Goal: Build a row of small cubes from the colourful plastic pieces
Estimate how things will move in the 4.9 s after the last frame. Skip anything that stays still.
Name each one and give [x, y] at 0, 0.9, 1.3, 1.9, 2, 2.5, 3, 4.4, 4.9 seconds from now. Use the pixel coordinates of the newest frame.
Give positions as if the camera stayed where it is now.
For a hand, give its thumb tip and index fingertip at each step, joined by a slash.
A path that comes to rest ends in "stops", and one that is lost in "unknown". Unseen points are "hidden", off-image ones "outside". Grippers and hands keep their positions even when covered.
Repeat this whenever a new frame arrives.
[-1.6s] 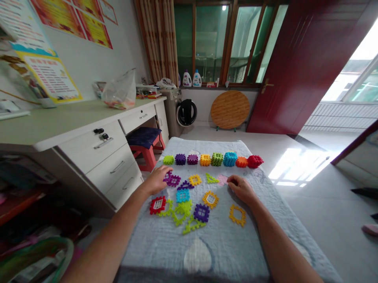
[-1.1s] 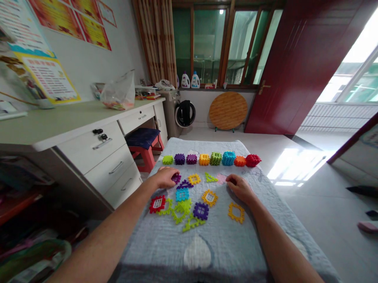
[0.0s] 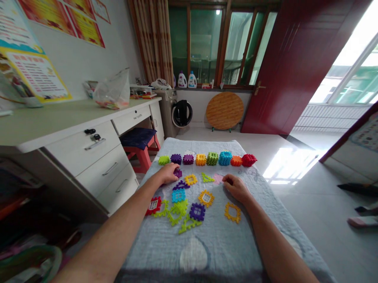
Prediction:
purple square piece: [160, 183] [160, 181] [161, 180] [163, 180] [166, 176] [190, 156] stops
purple lattice square piece: [177, 173] [160, 178] [161, 178] [163, 178] [166, 174] [190, 154] stops
left hand: [177, 179]/[180, 168] [158, 187]/[163, 177] [160, 187]/[164, 178] [160, 186]/[163, 179] [164, 181]/[169, 174] [187, 160]/[190, 154] [187, 161]/[190, 158] [186, 207]/[188, 196] [200, 212]/[202, 206]

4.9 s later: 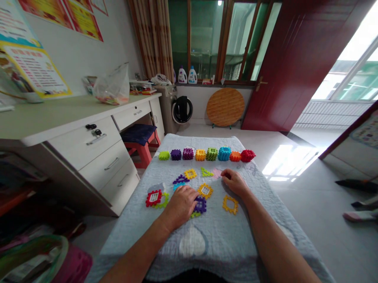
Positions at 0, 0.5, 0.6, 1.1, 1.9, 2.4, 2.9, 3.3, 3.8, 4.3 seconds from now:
dark violet window piece: [200, 204] [199, 204] [198, 200] [174, 151] stops
red window piece: [154, 198] [154, 198] [154, 198] [154, 198] [154, 198] [154, 198] [157, 198] [158, 196] [163, 182] [164, 186]
left hand: [198, 204]/[201, 199] [199, 214]/[203, 197] [196, 209]/[200, 193] [171, 156]/[175, 148] [174, 155]/[178, 149] [168, 170]/[172, 161] [163, 208]/[165, 189] [166, 206]/[166, 189] [170, 189]/[169, 174] [167, 190]/[164, 176]

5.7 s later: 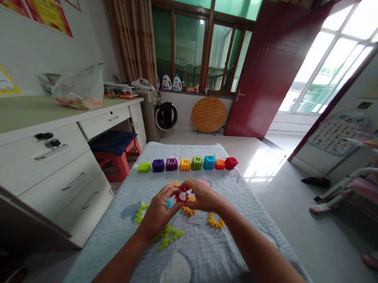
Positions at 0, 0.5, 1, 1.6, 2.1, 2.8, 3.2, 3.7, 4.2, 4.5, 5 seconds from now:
red window piece: [182, 196] [198, 183] [233, 158] stops
yellow window piece: [189, 209] [189, 209] [189, 209] [189, 209] [189, 209] [202, 191] [207, 191] [199, 187] [176, 187] stops
left hand: [183, 202]/[183, 194] [171, 200]/[171, 187] [144, 200]/[145, 193] [144, 200]/[145, 194] [147, 205]/[149, 201] [148, 206]/[151, 201] [148, 204]/[149, 200] stops
right hand: [186, 206]/[181, 193] [201, 189]/[195, 174] [237, 163]/[232, 156] [236, 164]/[232, 152] [198, 207]/[196, 195] [205, 187]/[207, 196] [206, 191]/[208, 182] [199, 192]/[195, 179] [176, 193]/[172, 180] [176, 192]/[168, 180] [178, 194]/[170, 178]

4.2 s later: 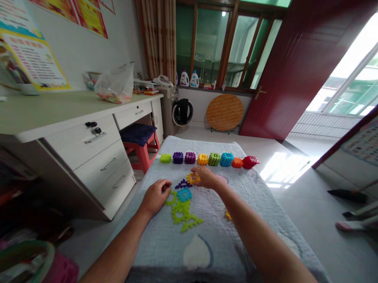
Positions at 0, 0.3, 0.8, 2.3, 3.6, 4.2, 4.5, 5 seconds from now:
yellow window piece: [195, 178] [193, 179] [193, 178] [221, 183] [220, 184] [217, 184] [212, 164] [203, 155]
yellow square frame piece: [191, 179] [191, 179] [193, 181] [221, 186] [220, 186] [217, 186] [212, 165] [203, 156]
yellow square frame piece: [228, 215] [228, 215] [228, 215] [230, 211] [220, 182] [217, 183] [212, 162] [203, 153]
right hand: [195, 184]/[191, 172] [195, 183]/[188, 171] [197, 186]/[189, 170] [235, 222]/[231, 206] [218, 190]/[220, 178] [218, 193]/[220, 182] [212, 171]/[212, 161] [205, 160]/[203, 152]

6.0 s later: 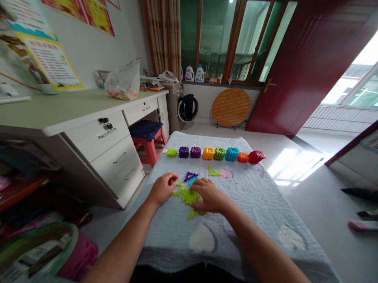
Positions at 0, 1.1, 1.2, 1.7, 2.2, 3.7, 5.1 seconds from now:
light blue square piece: [193, 182] [205, 182] [204, 182] [201, 183] [230, 171] [232, 151] [233, 150]
lime green square frame piece: [190, 195] [208, 193] [208, 193] [212, 191] [215, 188] stops
right hand: [194, 207]/[189, 192] [204, 189]/[204, 180] [202, 190]/[204, 180] [203, 186]/[202, 183] [231, 168]/[231, 165] [231, 156]/[230, 149] [215, 198]/[216, 184]

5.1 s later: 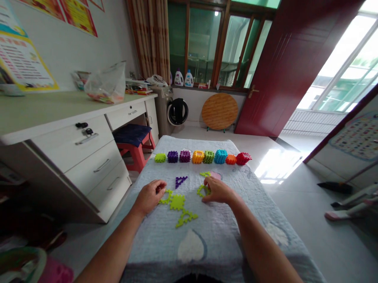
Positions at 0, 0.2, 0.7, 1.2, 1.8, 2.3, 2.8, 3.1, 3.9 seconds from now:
lime green square frame piece: [204, 191] [204, 190] [184, 193] [177, 199] [193, 188] stops
lime green solid square piece: [177, 202] [177, 202] [177, 202] [177, 202] [193, 190] stops
lime green square frame piece: [166, 197] [166, 197] [166, 197] [166, 197] [165, 197] [171, 185] [194, 185] stops
left hand: [165, 189]/[167, 187] [165, 189]/[167, 187] [164, 189]/[167, 187] [161, 187]/[165, 183] [166, 205]/[170, 192] [171, 183]/[173, 186] [196, 180]/[199, 180] [193, 181]/[195, 182] [193, 201]/[196, 181]
right hand: [205, 202]/[205, 187] [205, 198]/[204, 187] [187, 203]/[184, 188] [179, 210]/[177, 194] [194, 196]/[193, 183] [197, 189]/[196, 176] [213, 173]/[213, 167] [214, 173]/[213, 167] [218, 173]/[217, 167]

